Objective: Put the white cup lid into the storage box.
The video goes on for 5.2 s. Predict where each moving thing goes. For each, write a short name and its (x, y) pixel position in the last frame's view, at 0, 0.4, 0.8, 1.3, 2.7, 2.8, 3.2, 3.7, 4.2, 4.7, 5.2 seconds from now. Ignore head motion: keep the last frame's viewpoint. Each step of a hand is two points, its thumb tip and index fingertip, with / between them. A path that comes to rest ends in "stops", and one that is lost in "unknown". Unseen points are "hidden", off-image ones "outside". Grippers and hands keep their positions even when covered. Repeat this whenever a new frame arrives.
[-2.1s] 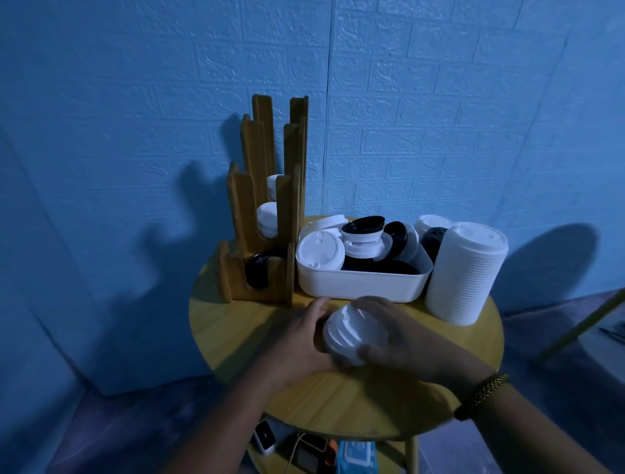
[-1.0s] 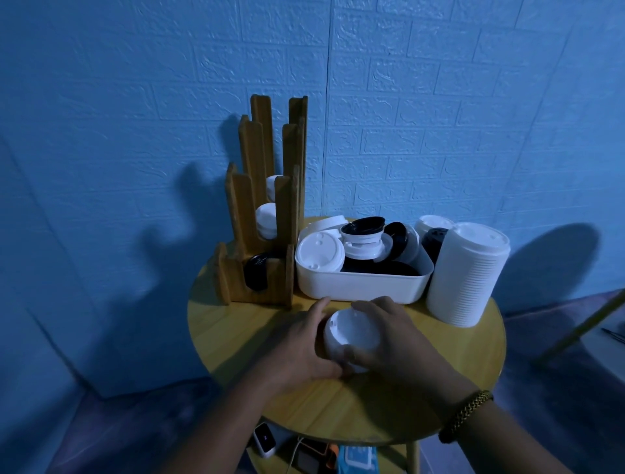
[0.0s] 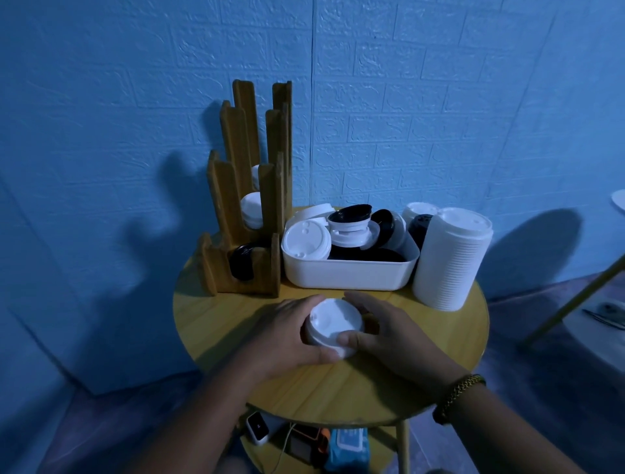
stack of white cup lids: (333, 328) (322, 319) (328, 319) (331, 320) (327, 321) (328, 322) (324, 329) (329, 325) (330, 323) (327, 323) (325, 319)
white cup lid: (307, 240) (307, 240) (305, 239) (306, 241) (378, 313) (379, 315) (331, 315) (378, 316) (378, 306) (330, 313) (327, 309)
left hand: (340, 354)/(326, 289) (328, 340)/(307, 278) (332, 339)/(312, 284) (340, 343)/(316, 290) (336, 347)/(313, 278) (337, 347)/(312, 277) (335, 353)/(311, 277) (334, 352)/(321, 288) (341, 351)/(321, 289) (330, 353)/(310, 284) (333, 347)/(316, 285)
right hand: (338, 337)/(343, 292) (332, 297)/(338, 268) (316, 231)/(336, 249) (322, 236)/(337, 254) (371, 338)/(369, 298) (368, 326)/(373, 293) (321, 329)/(324, 290) (357, 328)/(356, 282) (360, 322)/(375, 284) (319, 332)/(327, 293) (319, 334)/(321, 294)

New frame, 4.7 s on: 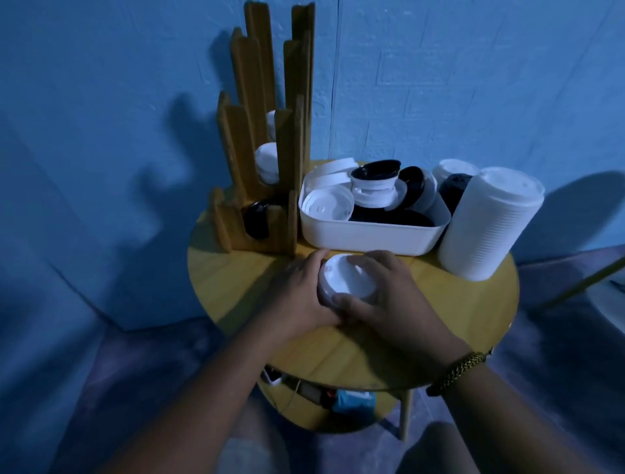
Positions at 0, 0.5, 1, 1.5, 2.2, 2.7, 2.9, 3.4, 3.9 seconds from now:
white cup lid: (328, 204) (328, 204) (328, 204) (350, 202) (407, 281) (407, 299) (412, 290) (401, 267) (350, 274)
left hand: (346, 315)/(328, 244) (349, 310)/(334, 246) (356, 309)/(332, 249) (356, 300)/(333, 252) (357, 300)/(336, 251) (352, 299)/(333, 249) (356, 301)/(335, 252) (358, 306)/(335, 249) (354, 317)/(330, 240)
right hand: (336, 296)/(346, 255) (336, 298)/(340, 256) (341, 207)/(349, 220) (365, 229)/(373, 211) (425, 266)/(426, 282) (408, 327)/(392, 279) (394, 322)/(412, 266) (390, 289)/(407, 243) (345, 293)/(341, 252)

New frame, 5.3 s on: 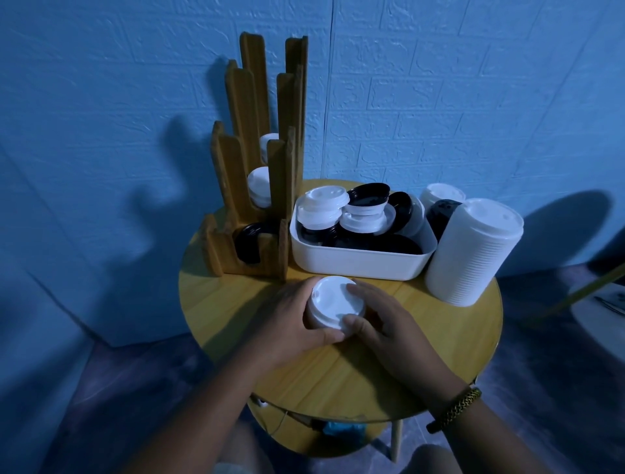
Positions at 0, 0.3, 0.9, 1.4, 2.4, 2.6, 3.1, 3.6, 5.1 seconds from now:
stack of white cup lids: (334, 307) (330, 300) (326, 294) (326, 295) (332, 303) (333, 301) (332, 301) (331, 303) (329, 308)
white cup lid: (325, 197) (325, 197) (322, 198) (323, 199) (344, 283) (336, 292) (335, 293) (333, 293) hidden
white cup lid: (319, 216) (319, 216) (319, 216) (319, 216) (319, 216) (319, 216) (319, 216) (319, 216) (349, 280)
left hand: (343, 332)/(324, 273) (341, 324)/(320, 268) (334, 311)/(308, 264) (333, 312)/(311, 263) (337, 322)/(308, 259) (339, 329)/(315, 263) (334, 328)/(316, 263) (339, 325)/(321, 266) (345, 330)/(319, 269)
right hand: (348, 318)/(347, 283) (340, 313)/(340, 278) (340, 222)/(330, 206) (346, 213)/(334, 211) (338, 319)/(339, 263) (330, 329)/(331, 276) (319, 320)/(332, 278) (332, 302)/(334, 279) (342, 298)/(352, 249)

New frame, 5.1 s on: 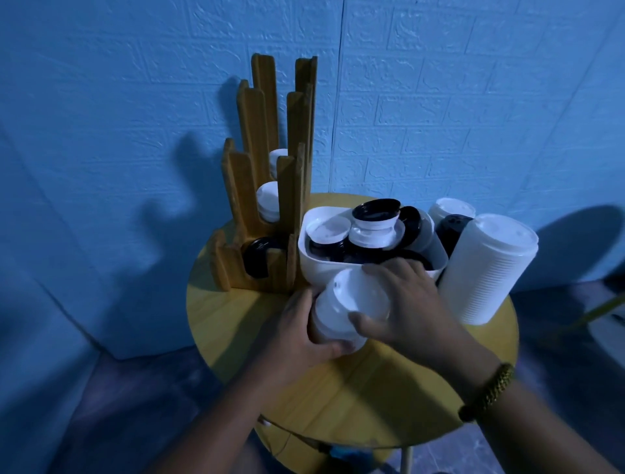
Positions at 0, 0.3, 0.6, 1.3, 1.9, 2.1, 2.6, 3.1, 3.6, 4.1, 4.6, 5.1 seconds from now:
white cup lid: (358, 296) (344, 310) (341, 309) (341, 308) hidden hidden hidden hidden hidden hidden hidden hidden
white cup lid: (329, 230) (329, 230) (329, 230) (329, 230) (329, 230) (325, 226) (331, 229) (351, 292) (342, 308) (340, 310) (340, 309) hidden
white cup lid: (374, 223) (374, 223) (374, 223) (374, 223) (374, 223) (374, 223) (374, 223) (374, 223) (374, 223) (374, 223) (374, 223) (353, 228)
left hand: (354, 348)/(328, 284) (351, 351)/(320, 273) (343, 349)/(323, 276) (351, 347)/(331, 285) (347, 341)/(322, 282) (346, 341)/(320, 279) (348, 342)/(321, 279) (351, 345)/(326, 286) (351, 350)/(322, 277) (356, 354)/(320, 274) (347, 353)/(327, 280) (351, 352)/(329, 282)
right hand: (352, 315)/(361, 264) (333, 328)/(347, 276) (322, 332)/(344, 279) (331, 332)/(345, 275) (332, 254)/(335, 266) (324, 236)/(327, 246) (329, 231)/(319, 225) (368, 292)/(360, 269) (338, 304)/(351, 280) (321, 335)/(324, 277) (318, 334)/(326, 277) (377, 222)/(359, 209)

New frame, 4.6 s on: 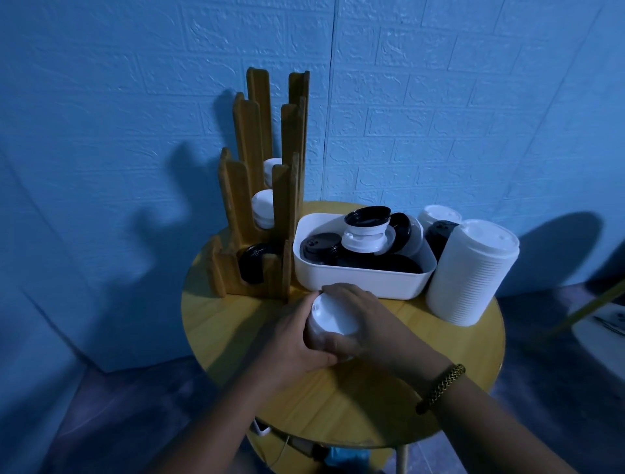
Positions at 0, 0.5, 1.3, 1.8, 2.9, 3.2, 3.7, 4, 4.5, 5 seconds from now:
white cup lid: (366, 229) (346, 234) (318, 241) (314, 248) (341, 309) (333, 312) (338, 313) (337, 312) hidden hidden
left hand: (342, 356)/(321, 285) (346, 354)/(323, 287) (348, 354)/(326, 291) (343, 349)/(322, 285) (347, 351)/(322, 286) (328, 345)/(316, 286) (339, 355)/(318, 283) (344, 354)/(321, 283) (343, 345)/(316, 279) (346, 347)/(319, 281)
right hand: (314, 337)/(321, 282) (369, 229)/(352, 216) (342, 222)/(331, 219) (309, 258)/(313, 229) (324, 329)/(349, 278) (307, 341)/(343, 271) (321, 333)/(336, 275) (319, 336)/(334, 274) (357, 246)/(364, 230) (361, 244)/(362, 249)

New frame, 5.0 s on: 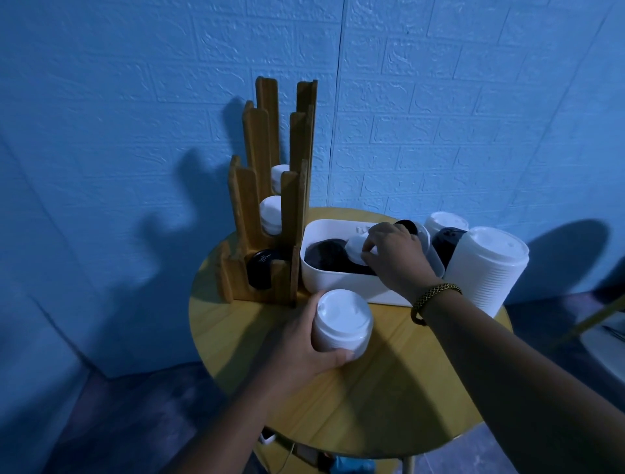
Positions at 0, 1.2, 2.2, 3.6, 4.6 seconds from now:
white cup lid: (363, 248) (358, 301) (337, 316) hidden hidden
white cup lid: (389, 247) (389, 247) (389, 247) (382, 232) (357, 321)
right hand: (369, 251)/(369, 256) (365, 294)/(359, 281) (332, 304)/(338, 275) (399, 251)/(391, 253) (369, 306)/(372, 312)

